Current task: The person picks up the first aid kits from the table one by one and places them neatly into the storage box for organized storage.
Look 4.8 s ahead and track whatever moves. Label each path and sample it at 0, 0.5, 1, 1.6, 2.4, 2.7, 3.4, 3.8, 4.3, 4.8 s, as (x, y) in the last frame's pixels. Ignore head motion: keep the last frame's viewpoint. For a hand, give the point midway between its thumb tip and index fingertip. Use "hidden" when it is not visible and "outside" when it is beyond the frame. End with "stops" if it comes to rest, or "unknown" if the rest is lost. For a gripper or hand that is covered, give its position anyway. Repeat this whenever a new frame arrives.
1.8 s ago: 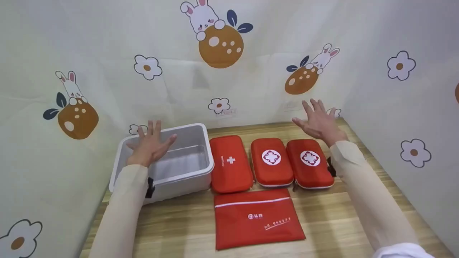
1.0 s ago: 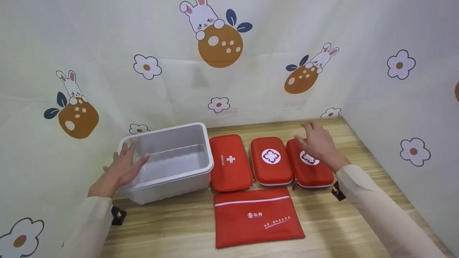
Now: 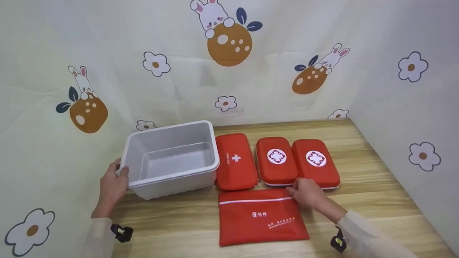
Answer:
flat red zip pouch: (263, 216) (261, 216) (266, 217) (270, 211) (267, 182) (268, 178) (238, 151) (217, 142) (200, 144) (189, 151)
right hand: (287, 194) (282, 200) (280, 205) (282, 192) (278, 163) (277, 157) (251, 134) (233, 129) (211, 134) (198, 142)

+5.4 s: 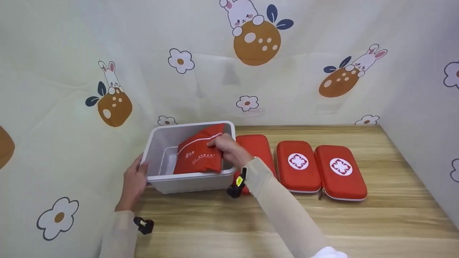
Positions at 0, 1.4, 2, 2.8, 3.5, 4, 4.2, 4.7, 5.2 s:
flat red zip pouch: (200, 153) (194, 158) (196, 164) stops
red first aid case with white cross: (256, 153) (256, 153) (256, 153) (256, 153) (256, 153) (255, 161) stops
right hand: (205, 145) (207, 154) (211, 145) (237, 147) (262, 156) (264, 166) (266, 170) (267, 177) (263, 192)

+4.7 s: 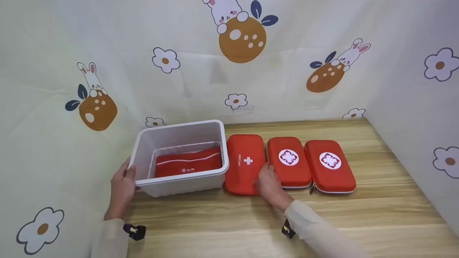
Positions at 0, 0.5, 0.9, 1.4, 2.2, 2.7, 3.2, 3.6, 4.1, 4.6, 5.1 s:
red first aid case with white cross: (245, 164) (245, 164) (245, 164) (247, 158) (250, 152) (252, 149) (255, 139) (256, 131) (248, 121) (229, 124) (206, 133)
right hand: (258, 175) (255, 190) (257, 187) (261, 168) (263, 160) (267, 155) (272, 145) (275, 138) (270, 128) (252, 126) (235, 129)

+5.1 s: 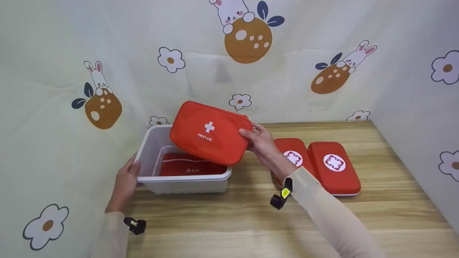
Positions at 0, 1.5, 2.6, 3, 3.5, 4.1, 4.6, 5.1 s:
red first aid case with white cross: (211, 133) (184, 154) (186, 160) (189, 161) stops
right hand: (239, 129) (206, 143) (211, 150) (214, 146) (215, 149) (236, 153) (267, 164) (303, 165)

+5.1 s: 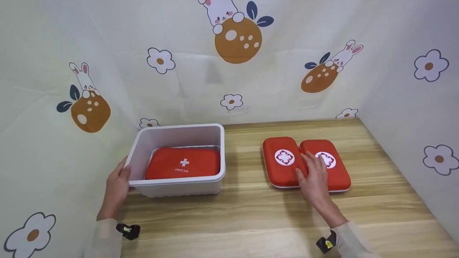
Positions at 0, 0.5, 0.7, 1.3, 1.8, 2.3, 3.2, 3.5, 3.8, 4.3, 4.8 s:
red hard case with round white emblem: (326, 165) (326, 165) (326, 165) (325, 165) (326, 164) (326, 164) (325, 156) (320, 149) (311, 146) (294, 141) (274, 140)
right hand: (295, 164) (319, 165) (322, 167) (334, 176) (331, 180) (337, 175) (340, 166) (336, 159) (329, 154) (315, 149) (298, 143)

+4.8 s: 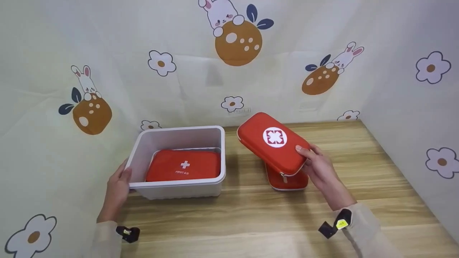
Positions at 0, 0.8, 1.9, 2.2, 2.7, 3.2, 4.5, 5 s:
red hard case with round white emblem: (275, 143) (238, 146) (196, 148) (187, 153) (179, 158) (177, 159) (180, 163) (180, 163)
right hand: (299, 146) (266, 141) (218, 138) (209, 141) (199, 145) (196, 144) (210, 146) (235, 150)

